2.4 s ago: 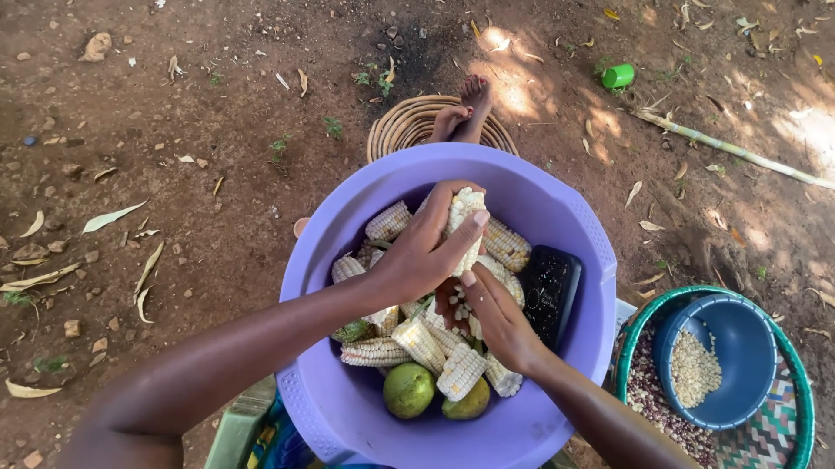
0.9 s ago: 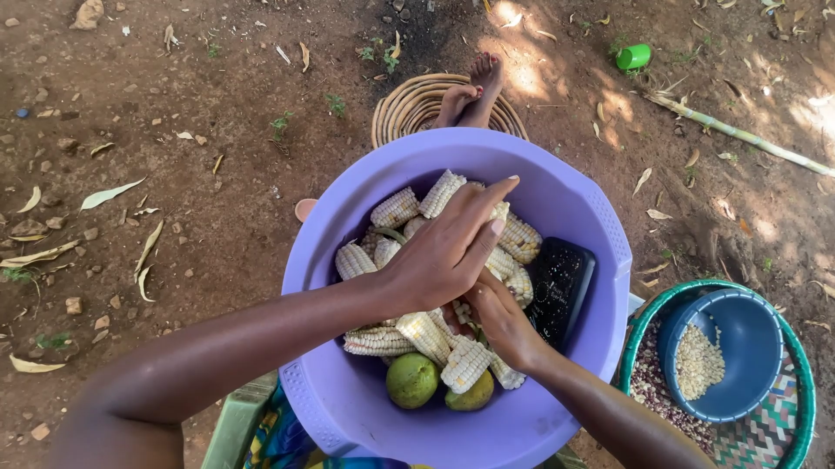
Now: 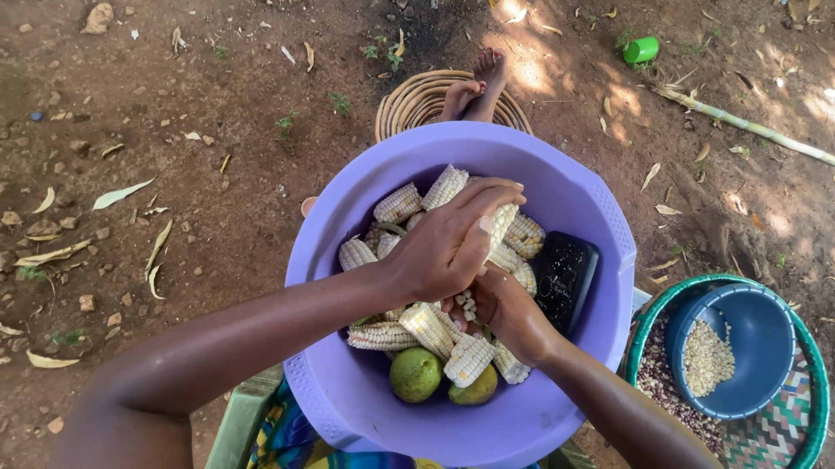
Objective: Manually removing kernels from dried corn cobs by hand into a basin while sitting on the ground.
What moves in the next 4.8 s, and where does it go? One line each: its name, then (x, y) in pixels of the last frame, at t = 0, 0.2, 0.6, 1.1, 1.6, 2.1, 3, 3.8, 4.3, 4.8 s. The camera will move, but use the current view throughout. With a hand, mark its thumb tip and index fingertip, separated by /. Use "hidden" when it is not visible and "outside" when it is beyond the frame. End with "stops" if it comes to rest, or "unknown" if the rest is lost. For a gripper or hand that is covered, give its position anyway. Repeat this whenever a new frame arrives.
white corn cob piece: (497, 229) (496, 230) (495, 236) (483, 230) (478, 237) (466, 242) (492, 266) (477, 253) (473, 245) (483, 241)
left hand: (483, 221)/(522, 188) (482, 218)/(522, 194) (481, 224)/(523, 211) (462, 199)/(512, 194) (460, 201)/(508, 198) (441, 195)/(499, 195) (468, 232)/(521, 233) (457, 232)/(507, 223) (458, 228)/(501, 211) (478, 240)/(505, 217)
right hand: (483, 269)/(440, 272) (488, 269)/(439, 276) (482, 281)/(440, 282) (484, 277)/(443, 280) (474, 286)/(453, 292) (481, 280)/(460, 295) (463, 322)/(443, 318) (479, 302)/(459, 311) (476, 284)/(455, 301) (476, 287)/(447, 290)

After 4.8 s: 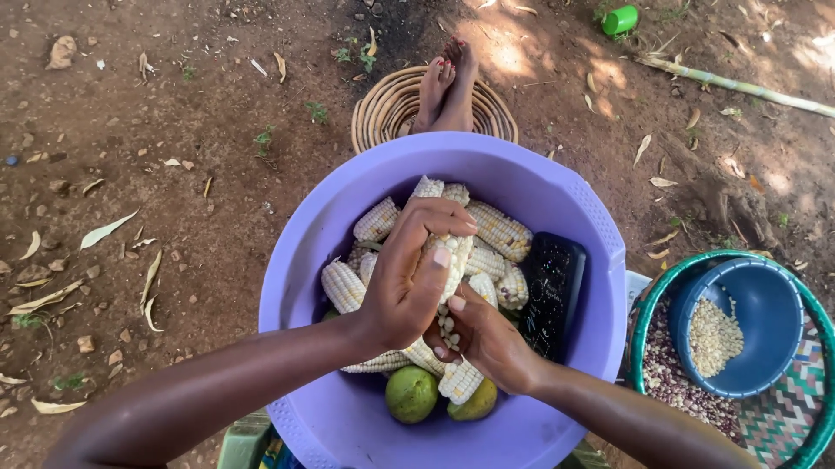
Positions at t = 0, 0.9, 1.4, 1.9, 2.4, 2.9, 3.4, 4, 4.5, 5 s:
white corn cob piece: (449, 262) (444, 259) (444, 264) (441, 260) (441, 260) (437, 255) (441, 256) (435, 252) (442, 253) (456, 269)
left hand: (444, 261)/(469, 235) (446, 253)/(464, 229) (447, 262)/(467, 238) (444, 259)/(461, 230) (448, 260)/(463, 234) (442, 258)/(458, 229) (447, 258)/(462, 236) (442, 255)/(459, 229) (452, 256)/(465, 231) (468, 267)/(484, 250)
right hand: (457, 300)/(428, 305) (453, 298)/(429, 292) (455, 302)/(434, 306) (453, 306)/(429, 288) (454, 306)/(429, 296) (443, 302)/(429, 294) (452, 310)/(429, 292) (454, 314)/(428, 289) (461, 292)/(431, 295) (466, 297)/(442, 294)

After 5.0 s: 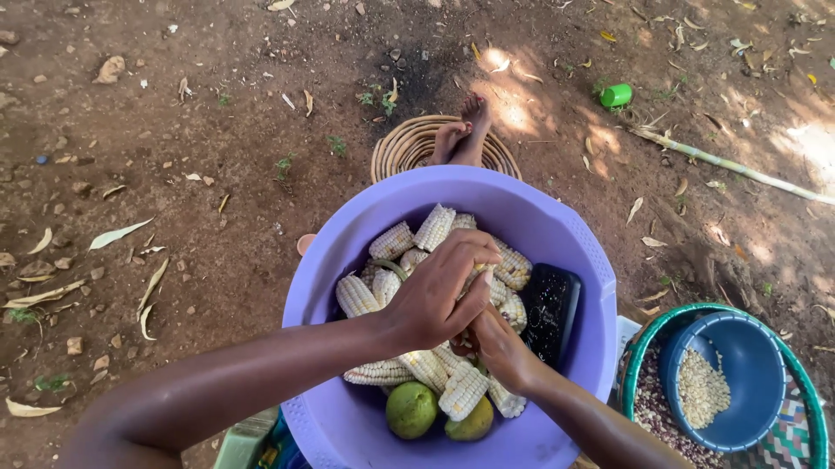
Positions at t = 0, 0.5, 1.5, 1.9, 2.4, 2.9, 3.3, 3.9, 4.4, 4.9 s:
white corn cob piece: (475, 275) (462, 260) (455, 259) (467, 267) (453, 244) (453, 248) (449, 246) (444, 249) (447, 268) (434, 266)
left hand: (485, 273)/(500, 260) (464, 242)/(479, 236) (491, 266)/(478, 230) (489, 268)/(488, 244) (479, 244)/(474, 215) (477, 238)/(474, 214) (472, 235)/(473, 216) (464, 233)/(473, 223) (476, 241)/(471, 266) (422, 208)/(439, 233)
right hand: (471, 315)/(449, 311) (469, 311)/(439, 286) (468, 297)/(439, 287) (474, 293)/(457, 313) (462, 289)/(442, 274) (462, 290)/(437, 270) (462, 290)/(438, 269) (463, 286)/(434, 269) (456, 295)/(431, 272) (458, 262)/(424, 274)

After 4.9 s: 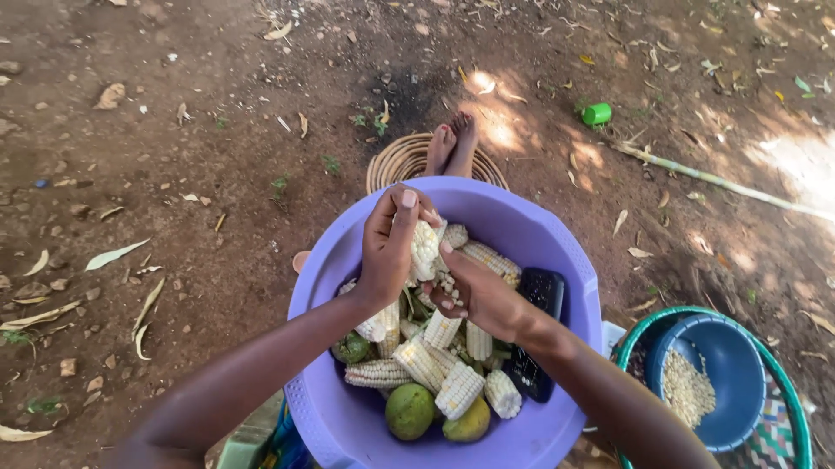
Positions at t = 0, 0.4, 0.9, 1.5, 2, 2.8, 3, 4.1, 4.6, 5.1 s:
white corn cob piece: (424, 250) (430, 237) (437, 256) (446, 240) (441, 258) (443, 263) (441, 256) (441, 254) (441, 254) (435, 251)
left hand: (410, 195)/(427, 219) (433, 182)/(466, 214) (442, 232)/(456, 235) (440, 218)/(471, 217) (431, 247)/(472, 246) (433, 248)/(474, 242) (431, 240)/(470, 235) (430, 240)/(467, 234) (436, 246)/(473, 242) (426, 239)/(466, 232)
right hand: (447, 248)/(415, 262) (453, 251)/(442, 240) (460, 267)/(441, 244) (476, 258)/(436, 270) (454, 299)/(432, 292) (460, 292)/(434, 282) (453, 304)/(428, 285) (461, 265)/(432, 290) (456, 281)/(435, 285) (454, 268)/(436, 283)

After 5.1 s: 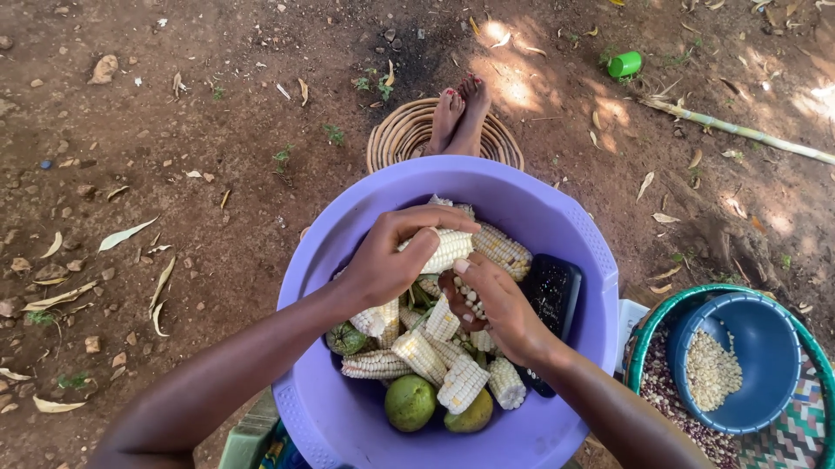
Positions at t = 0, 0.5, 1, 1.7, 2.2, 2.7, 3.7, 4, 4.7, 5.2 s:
white corn cob piece: (441, 250) (443, 255) (447, 259) (443, 250) (440, 239) (442, 232) (432, 250) (429, 250) (426, 255) (457, 253)
left hand: (432, 238)/(476, 229) (439, 241)/(472, 239) (444, 246)/(481, 245) (433, 226)/(474, 223) (437, 206)/(466, 203) (465, 249)/(471, 211) (449, 204)/(432, 237) (460, 211)/(448, 241) (435, 187)/(449, 236) (467, 191)/(479, 243)
right hand: (465, 264)/(445, 280) (466, 281)/(440, 276) (465, 282)/(438, 273) (460, 269)/(438, 279) (458, 263)/(440, 274) (479, 246)/(447, 267) (455, 258)/(427, 268) (449, 264)/(423, 269) (456, 265)/(424, 279) (458, 272)/(436, 266)

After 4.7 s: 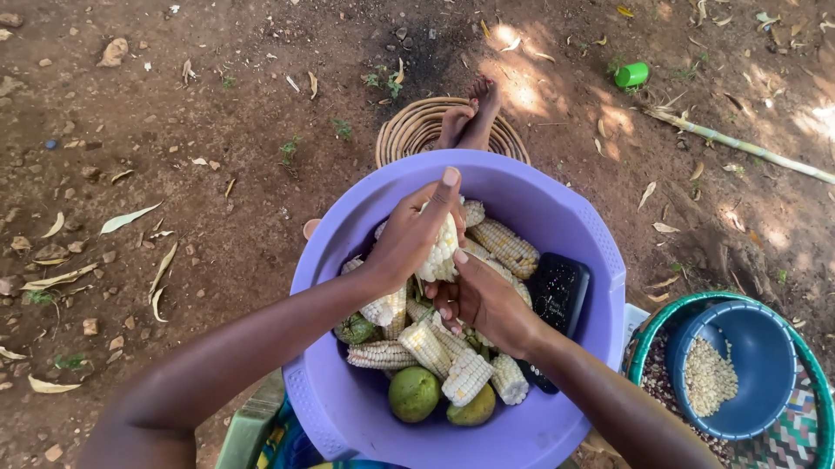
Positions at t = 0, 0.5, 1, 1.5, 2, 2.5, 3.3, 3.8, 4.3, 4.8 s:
white corn cob piece: (438, 245) (469, 244) (459, 235) (452, 231) (456, 235) (462, 237) (456, 236) (462, 230) stops
left hand: (451, 177)/(461, 228) (483, 182)/(491, 235) (465, 160)/(482, 225) (448, 148)/(479, 214) (455, 160)/(486, 225) (465, 165)/(491, 233) (449, 167)/(483, 235) (470, 154)/(488, 224) (468, 155)/(483, 219) (466, 153)/(490, 208)
right hand: (465, 257)/(432, 270) (466, 266)/(444, 259) (471, 252)/(445, 254) (480, 255)/(453, 244) (481, 250)/(453, 224) (472, 265)/(444, 241) (476, 249)/(447, 232) (469, 272)/(444, 246) (473, 247)/(455, 225) (478, 246)/(453, 242)

